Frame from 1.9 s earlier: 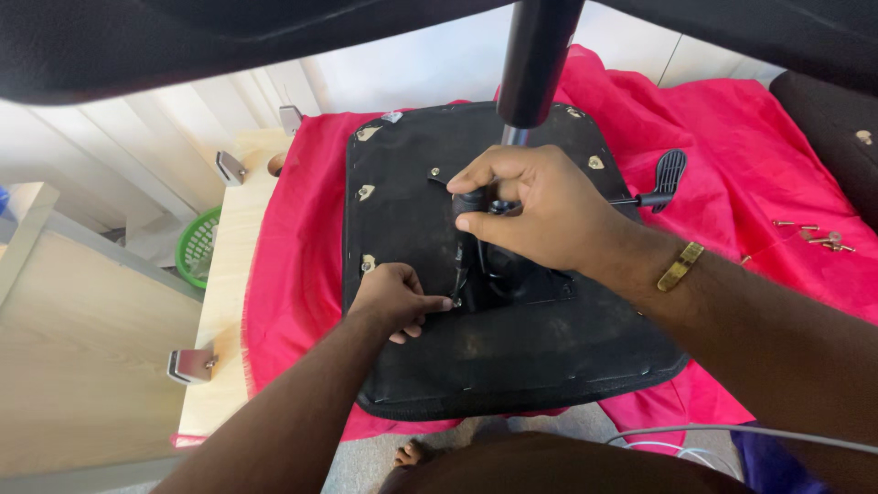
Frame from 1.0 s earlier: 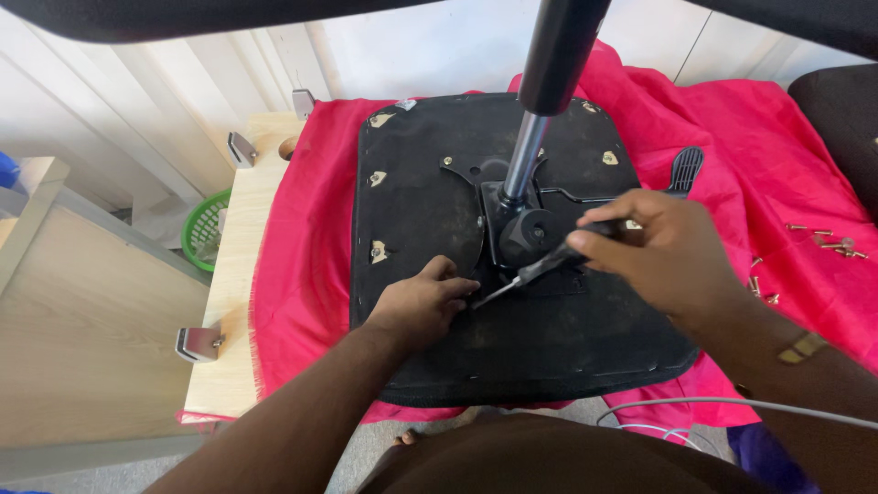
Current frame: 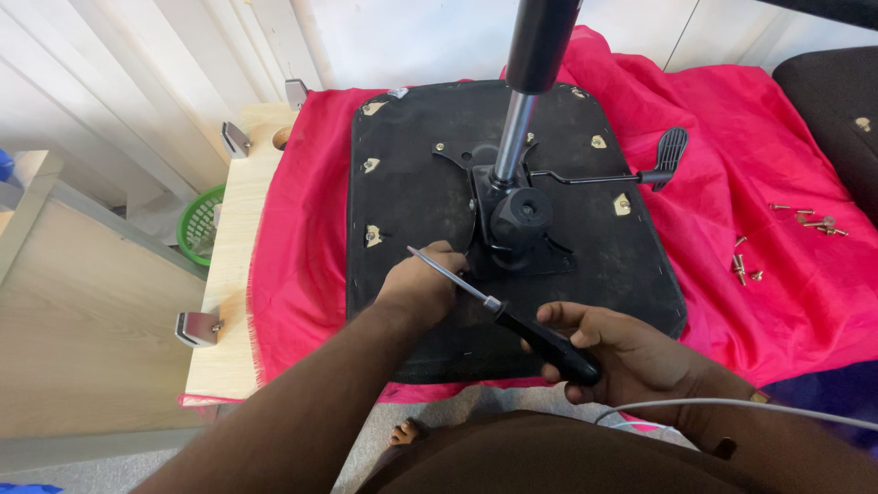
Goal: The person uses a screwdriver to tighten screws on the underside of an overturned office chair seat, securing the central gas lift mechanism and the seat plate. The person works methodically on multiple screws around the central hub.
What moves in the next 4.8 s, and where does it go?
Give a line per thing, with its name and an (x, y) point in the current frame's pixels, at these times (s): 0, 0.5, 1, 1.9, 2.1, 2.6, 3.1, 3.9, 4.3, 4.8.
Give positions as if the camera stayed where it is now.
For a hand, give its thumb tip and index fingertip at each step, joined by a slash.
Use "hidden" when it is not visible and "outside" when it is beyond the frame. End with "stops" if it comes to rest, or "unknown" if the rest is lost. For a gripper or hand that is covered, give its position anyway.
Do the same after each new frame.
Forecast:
black-handled screwdriver: (508, 318) (516, 336) (534, 321) (525, 276) (531, 277) (594, 252) (749, 282) (781, 304) (749, 303) (617, 290)
small metal screw: hidden hidden hidden (528, 309) (538, 312) hidden hidden (677, 273) stops
left hand: (449, 286)/(461, 276) (474, 268)/(455, 261) (468, 249)/(453, 262) (529, 311)/(525, 304) (531, 307)/(519, 304) (516, 299)/(515, 302) (415, 278)/(403, 243) (416, 279)/(411, 255) (367, 266)/(339, 244) (366, 269)/(348, 239)
right hand: (573, 339)/(540, 319) (571, 352)/(532, 345) (538, 376)/(558, 370) (529, 319)/(538, 311) (542, 326)/(548, 314) (577, 306)/(585, 301) (698, 314)/(710, 315) (728, 329)/(725, 327) (709, 336)/(727, 351) (605, 326)/(620, 330)

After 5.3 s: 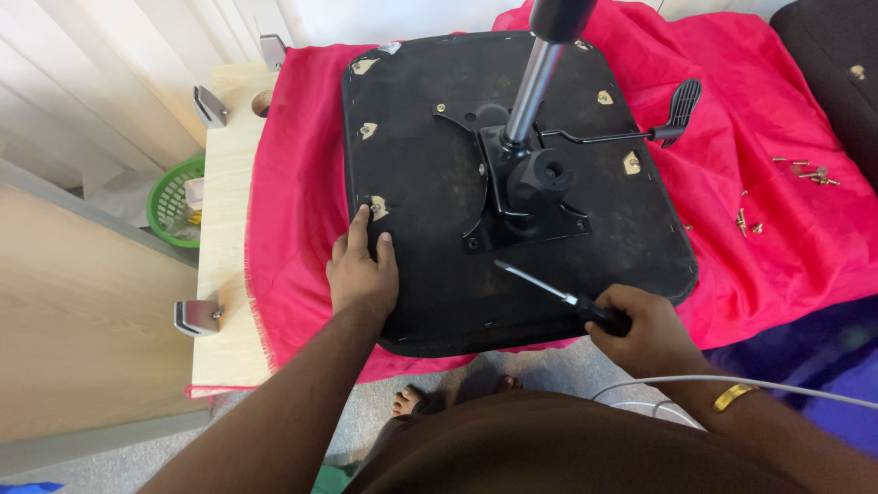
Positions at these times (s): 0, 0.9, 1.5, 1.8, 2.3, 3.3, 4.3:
black-handled screwdriver: (579, 303) (477, 242) (479, 232) (476, 235) (467, 253) (429, 178) (405, 166)
left hand: (384, 238)/(360, 206) (389, 241)/(357, 206) (394, 220)/(365, 185) (393, 222)/(362, 187) (387, 231)/(358, 196) (387, 233)/(356, 203) (386, 233)/(363, 197)
right hand: (590, 328)/(603, 317) (488, 280)/(501, 262) (499, 283)/(500, 258) (504, 290)/(496, 257) (500, 293)/(494, 264) (450, 196)/(448, 157) (421, 176)/(423, 143)

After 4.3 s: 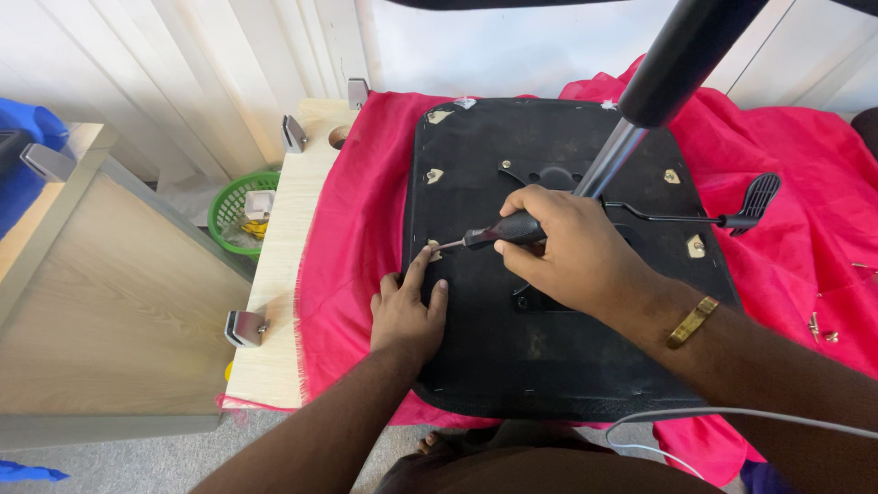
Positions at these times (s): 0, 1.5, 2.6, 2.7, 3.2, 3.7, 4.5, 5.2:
black-handled screwdriver: (487, 236) (444, 204) (454, 198) (453, 200) (453, 188) (447, 176) (434, 172) (458, 169)
left hand: (443, 285)/(426, 246) (443, 288)/(424, 251) (447, 237)/(450, 198) (444, 231)/(450, 202) (452, 227)/(437, 206) (469, 201)/(458, 193) (458, 196)/(452, 188) (481, 194)/(480, 186)
right hand: (501, 248)/(508, 217) (427, 182)/(428, 174) (448, 194)/(446, 179) (448, 197)/(443, 184) (451, 167)/(464, 137) (445, 167)/(445, 141) (440, 171)/(425, 146) (457, 167)/(459, 139)

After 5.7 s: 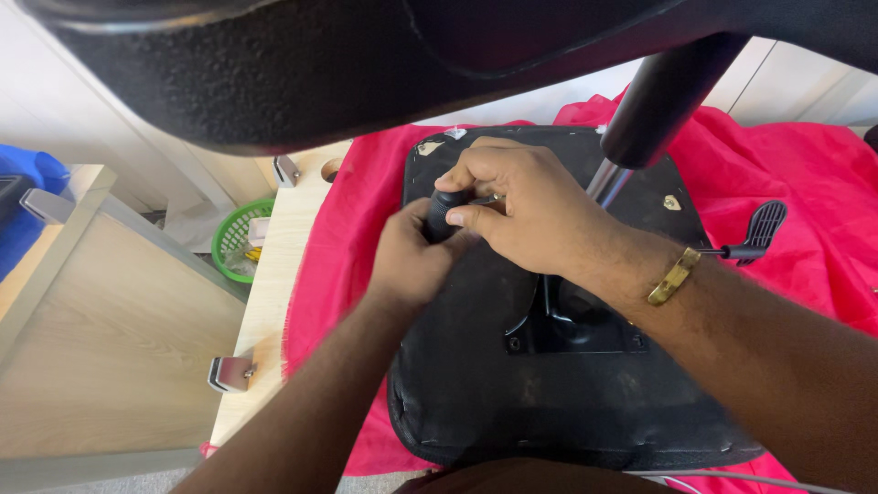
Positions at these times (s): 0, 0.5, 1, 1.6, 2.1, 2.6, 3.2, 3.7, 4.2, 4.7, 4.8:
black-handled screwdriver: (442, 217) (444, 227) (448, 229) (447, 228) (427, 217) (422, 216) (423, 221) (423, 227) (429, 213) stops
left hand: (475, 236)/(464, 225) (473, 241)/(476, 227) (478, 256)/(480, 237) (480, 251)/(477, 239) (463, 239)/(466, 221) (449, 244)/(448, 219) (462, 243)/(463, 219) (466, 240)/(465, 217) (463, 234)/(458, 231) (456, 243)/(455, 245) (453, 237)/(458, 227)
right hand: (452, 211)/(444, 192) (441, 230)/(449, 208) (454, 236)/(455, 219) (455, 225)/(454, 205) (429, 228)/(434, 202) (430, 215)/(422, 193) (426, 220)/(418, 195) (410, 224)/(421, 206) (423, 214)/(422, 188) (416, 221)/(404, 192) (406, 233)/(411, 200)

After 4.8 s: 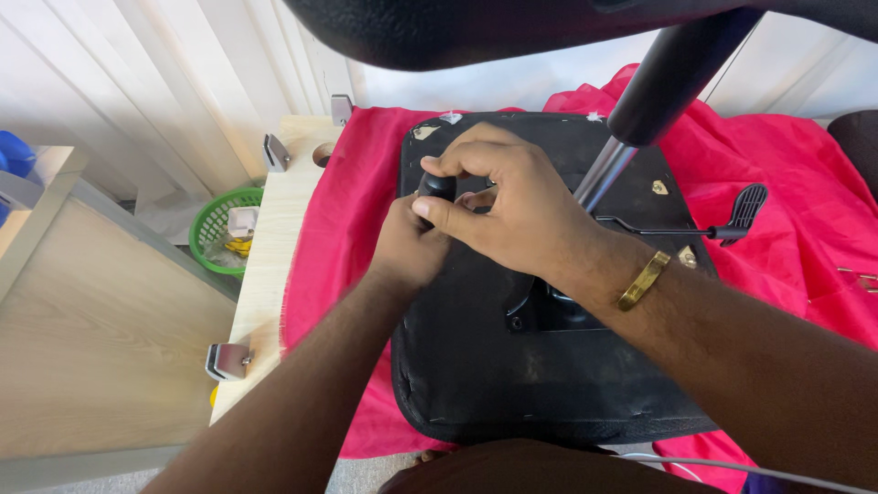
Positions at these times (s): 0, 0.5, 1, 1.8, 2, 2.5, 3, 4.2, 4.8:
black-handled screwdriver: (435, 193) (436, 199) (435, 207) (435, 209) (432, 205) (438, 208) (435, 215) (434, 219) (431, 210)
left hand: (460, 217)/(465, 208) (463, 217)/(465, 213) (454, 228)/(465, 226) (468, 238)/(453, 230) (463, 221)/(465, 212) (462, 228)/(468, 208) (465, 235)/(462, 214) (468, 231)/(462, 220) (460, 220)/(444, 182)
right hand: (427, 208)/(431, 175) (436, 194)/(427, 167) (419, 223)/(431, 194) (438, 210)/(446, 190) (440, 209)/(442, 188) (431, 219)/(437, 192) (431, 227)/(424, 206) (427, 206)/(439, 191) (424, 213)/(422, 188)

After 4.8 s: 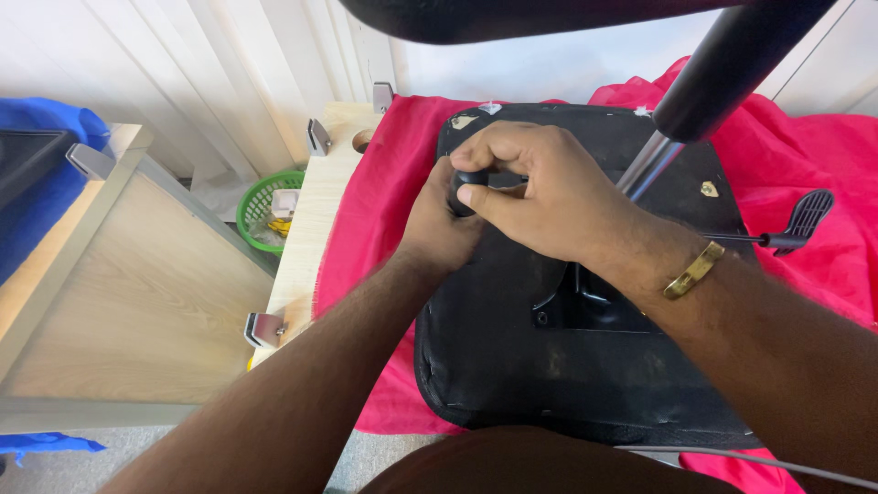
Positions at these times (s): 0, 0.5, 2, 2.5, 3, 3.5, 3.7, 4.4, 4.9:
black-handled screwdriver: (465, 191) (473, 175) (478, 178) (478, 183) (479, 183) (482, 179) (479, 177) (493, 182) (500, 183)
left hand: (494, 204)/(481, 165) (513, 196)/(509, 163) (511, 196)/(510, 160) (514, 199)/(505, 162) (509, 201)/(496, 164) (504, 211)/(499, 168) (503, 203)/(496, 171) (497, 223)/(484, 200) (512, 220)/(497, 140)
right hand: (457, 192)/(457, 167) (478, 175)/(467, 154) (476, 181)/(473, 159) (480, 183)/(477, 165) (485, 183)/(475, 164) (476, 189)/(466, 166) (470, 188)/(463, 153) (495, 192)/(496, 152) (501, 187)/(502, 161)

